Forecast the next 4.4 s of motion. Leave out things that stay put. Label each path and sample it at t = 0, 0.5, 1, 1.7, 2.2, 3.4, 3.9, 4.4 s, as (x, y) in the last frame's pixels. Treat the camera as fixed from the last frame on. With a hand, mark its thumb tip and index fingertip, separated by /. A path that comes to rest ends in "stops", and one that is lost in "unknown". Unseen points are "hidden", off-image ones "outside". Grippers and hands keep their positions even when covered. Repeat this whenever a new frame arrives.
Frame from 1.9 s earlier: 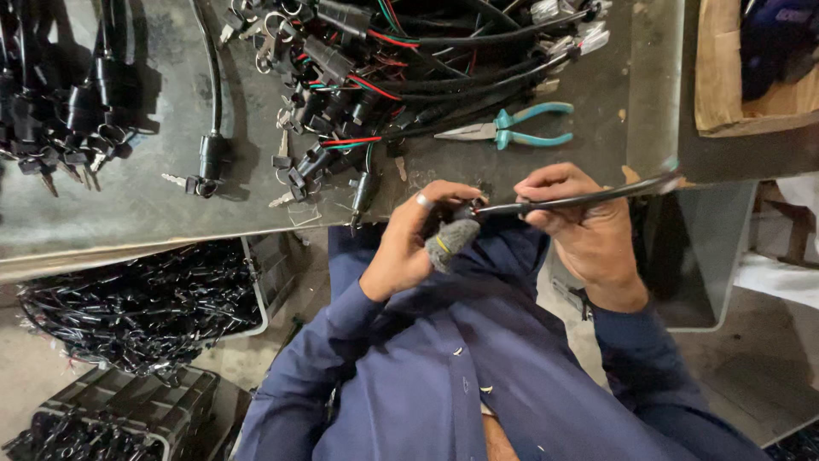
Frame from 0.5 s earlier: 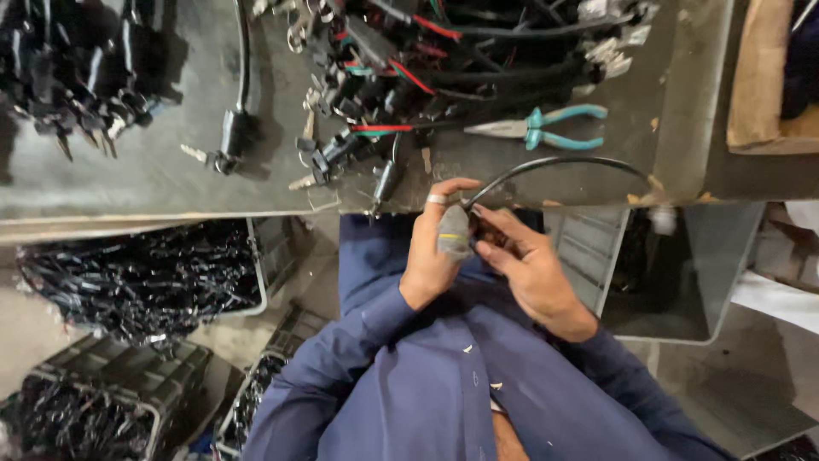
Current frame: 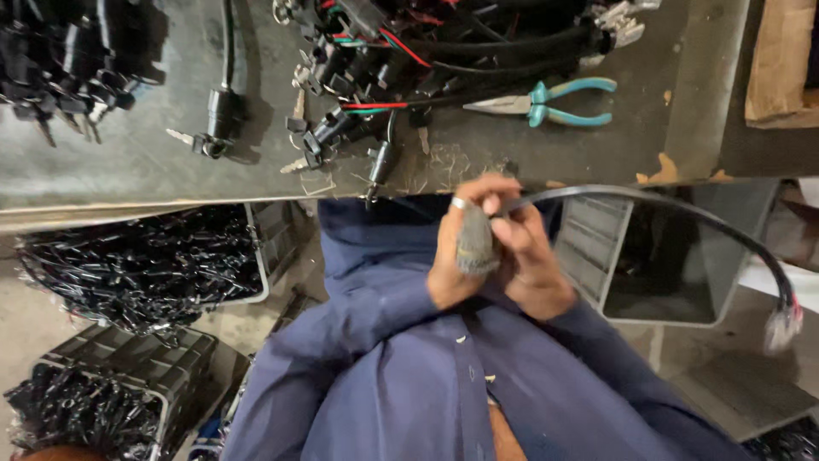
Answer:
teal-handled needle-nose pliers: (540, 105) (547, 159) (523, 244) (510, 226) (497, 230) (494, 266) (535, 214) (533, 120)
black ignition switch with cable and keys: (494, 218) (456, 190) (473, 246) (462, 220) (451, 218) (460, 274) (173, 147) (114, 68)
left hand: (471, 206)/(502, 188) (456, 190)/(450, 172) (477, 240)/(492, 210) (461, 238)/(457, 207) (449, 238)/(445, 205) (463, 300)/(480, 254) (236, 160)/(130, 127) (346, 22)/outside
right hand: (502, 227)/(493, 209) (522, 178)/(568, 153) (520, 258)/(515, 227) (526, 240)/(511, 210) (504, 245)/(487, 220) (474, 268)/(472, 249) (519, 220)/(532, 196) (538, 160)/(541, 132)

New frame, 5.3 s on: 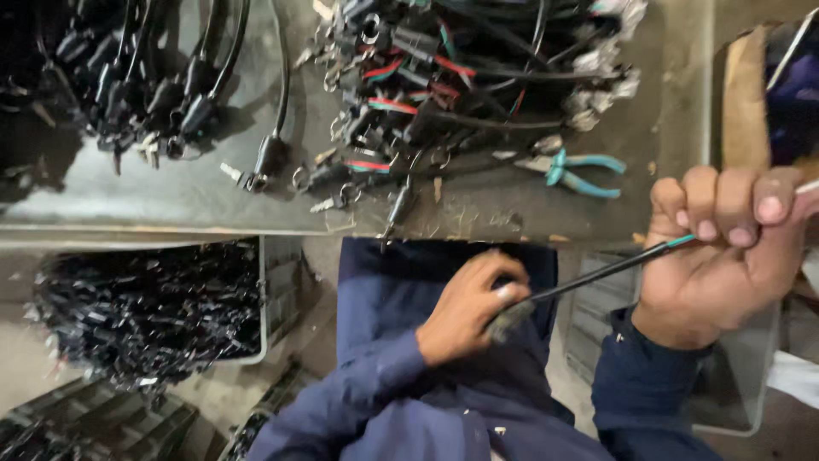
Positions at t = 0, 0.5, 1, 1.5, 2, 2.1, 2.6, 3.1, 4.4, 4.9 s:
teal-handled needle-nose pliers: (561, 168) (561, 168) (561, 168) (561, 168) (561, 168) (561, 168) (561, 168) (546, 301) (509, 275) (505, 273)
black ignition switch with cable and keys: (514, 302) (504, 277) (485, 267) (471, 271) (465, 268) (464, 276) (498, 276) (456, 251) (463, 267) (454, 265)
left hand: (521, 314)/(533, 288) (496, 293)/(505, 280) (488, 290)/(488, 257) (479, 276)/(470, 252) (465, 276)/(470, 249) (471, 281)/(473, 254) (483, 262)/(495, 238) (452, 243)/(466, 227) (465, 286)/(462, 255) (466, 277)/(460, 267)
right hand: outside/(788, 205) (543, 267)/(527, 252) (503, 279)/(512, 265) (503, 284)/(493, 264) (476, 319)/(472, 275) (481, 313)/(477, 280) (504, 270)/(508, 247) (538, 319)/(547, 271) (529, 299)/(510, 260) (524, 295)/(507, 260)

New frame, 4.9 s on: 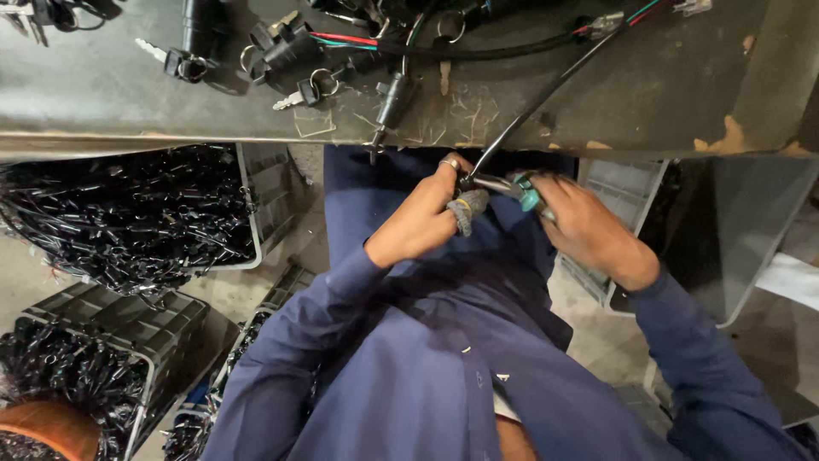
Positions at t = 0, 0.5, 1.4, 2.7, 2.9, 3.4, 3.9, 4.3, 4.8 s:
teal-handled needle-nose pliers: (526, 193) (514, 198) (515, 215) (644, 22) stops
black ignition switch with cable and keys: (466, 183) (464, 170) (477, 211) (466, 153) (470, 152) (469, 123) (476, 131) (461, 124) (467, 128)
left hand: (479, 198)/(472, 186) (450, 185)/(449, 165) (482, 247)/(495, 185) (512, 165)/(478, 136) (504, 171)/(490, 130) (459, 123)/(482, 108) (449, 115)/(495, 126) (444, 131)/(473, 117) (455, 126)/(476, 122)
right hand: (544, 219)/(529, 178) (522, 214)/(524, 190) (497, 223)/(499, 200) (502, 196)/(514, 176) (494, 194)/(500, 179) (500, 175)/(511, 152) (500, 186)/(501, 187) (503, 181)/(511, 158) (489, 189)/(494, 190)

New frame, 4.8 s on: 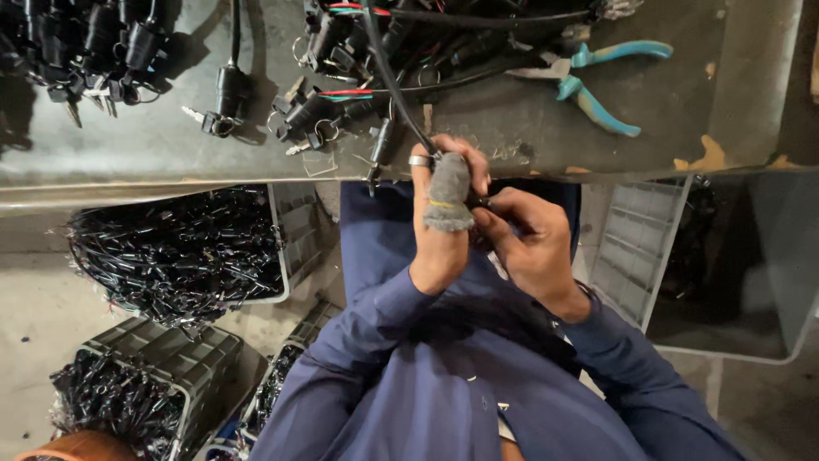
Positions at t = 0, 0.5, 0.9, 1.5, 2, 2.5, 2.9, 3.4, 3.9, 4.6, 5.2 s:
black ignition switch with cable and keys: (442, 164) (441, 178) (167, 107) (110, 73) (52, 38) stops
black ignition switch with cable and keys: (305, 111) (305, 111) (305, 111) (273, 98) (477, 239) (497, 232) (538, 243) (521, 251) (511, 250) (494, 239) (497, 216)
left hand: (440, 161)/(459, 157) (441, 170)/(459, 165) (172, 88)/(175, 67) (294, 93)/(285, 49) (483, 258)/(487, 221) (510, 241)/(514, 223) (540, 258)/(553, 229) (521, 266)/(538, 246) (499, 253)/(517, 228) (512, 259)/(514, 224) (515, 238)/(512, 192)
right hand: (478, 215)/(484, 216) (480, 224)/(488, 222) (557, 160)/(571, 139) (549, 154)/(557, 127) (637, 30)/(575, 44) (773, 43)/(731, 52) (752, 188)/(672, 196) (793, 172)/(719, 195) (544, 251)/(537, 234) (515, 244)/(524, 235) (506, 256)/(503, 219)

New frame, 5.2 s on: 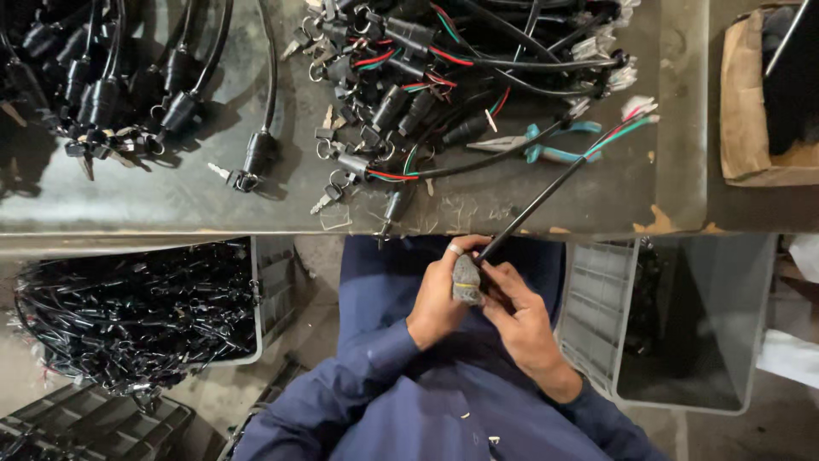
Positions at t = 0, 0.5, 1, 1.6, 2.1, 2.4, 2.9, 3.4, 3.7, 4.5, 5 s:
teal-handled needle-nose pliers: (532, 143) (532, 143) (564, 261) (507, 277) (500, 267) (502, 279) (496, 279) (490, 280) (526, 199) (512, 180) (512, 180)
black ignition switch with cable and keys: (476, 264) (492, 258) (437, 230) (455, 291) (449, 260) (451, 264) (447, 247) (446, 276) (210, 141) (214, 116) (214, 116)
black ignition switch with cable and keys: (354, 164) (354, 164) (354, 164) (354, 164) (354, 164) (354, 164) (354, 164) (354, 164) (354, 164) (433, 232) (489, 289)
left hand: (491, 284)/(487, 243) (497, 250)/(490, 217) (443, 227)/(449, 199) (471, 303)/(478, 254) (461, 271)/(455, 252) (459, 277)/(454, 261) (439, 265)/(439, 241) (442, 294)/(441, 253) (246, 179)/(207, 132) (432, 236)/(436, 217) (491, 309)/(502, 282)
right hand: (483, 301)/(479, 267) (506, 262)/(512, 233) (536, 294)/(540, 266) (510, 285)/(494, 256) (523, 289)/(506, 253) (518, 300)/(500, 267) (495, 294)/(498, 271) (497, 294)/(486, 267) (549, 251)/(565, 236) (568, 218)/(509, 211) (652, 238)/(604, 267)

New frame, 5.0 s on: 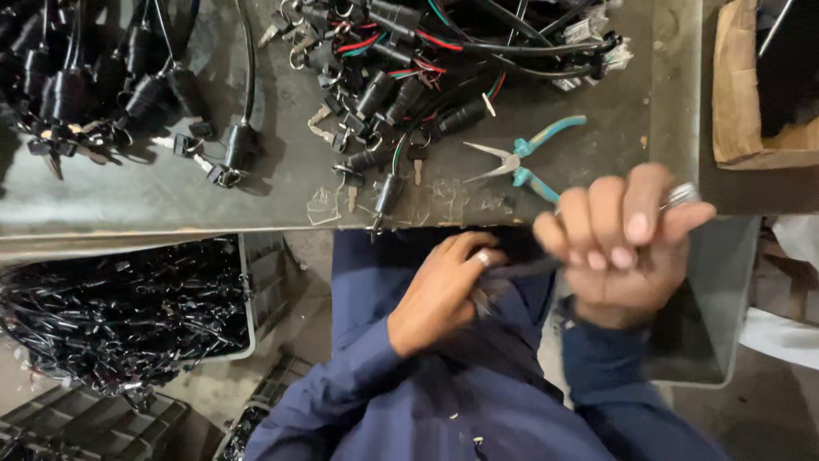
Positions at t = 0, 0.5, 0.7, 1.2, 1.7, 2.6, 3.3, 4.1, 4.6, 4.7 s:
teal-handled needle-nose pliers: (522, 161) (522, 161) (522, 161) (522, 161) (522, 161) (522, 161) (557, 193) (502, 247) (517, 244) (508, 248)
black ignition switch with cable and keys: (493, 271) (486, 272) (477, 257) (478, 231) (488, 237) (496, 236) (455, 210) (465, 255) (455, 244) (455, 239)
left hand: (492, 291)/(504, 263) (480, 290)/(488, 267) (479, 269)/(485, 253) (474, 250)/(480, 216) (482, 254)/(485, 225) (503, 242)/(510, 207) (463, 217)/(470, 176) (471, 261)/(479, 219) (466, 263)/(469, 223) (465, 261)/(461, 220)
right hand: (673, 220)/(618, 250) (720, 145)/(655, 168) (570, 204)/(539, 204) (505, 231)/(515, 208) (485, 240)/(498, 192) (499, 245)/(496, 229) (543, 209)/(573, 190) (505, 246)/(491, 215) (516, 254)/(504, 222) (518, 262)/(504, 225)

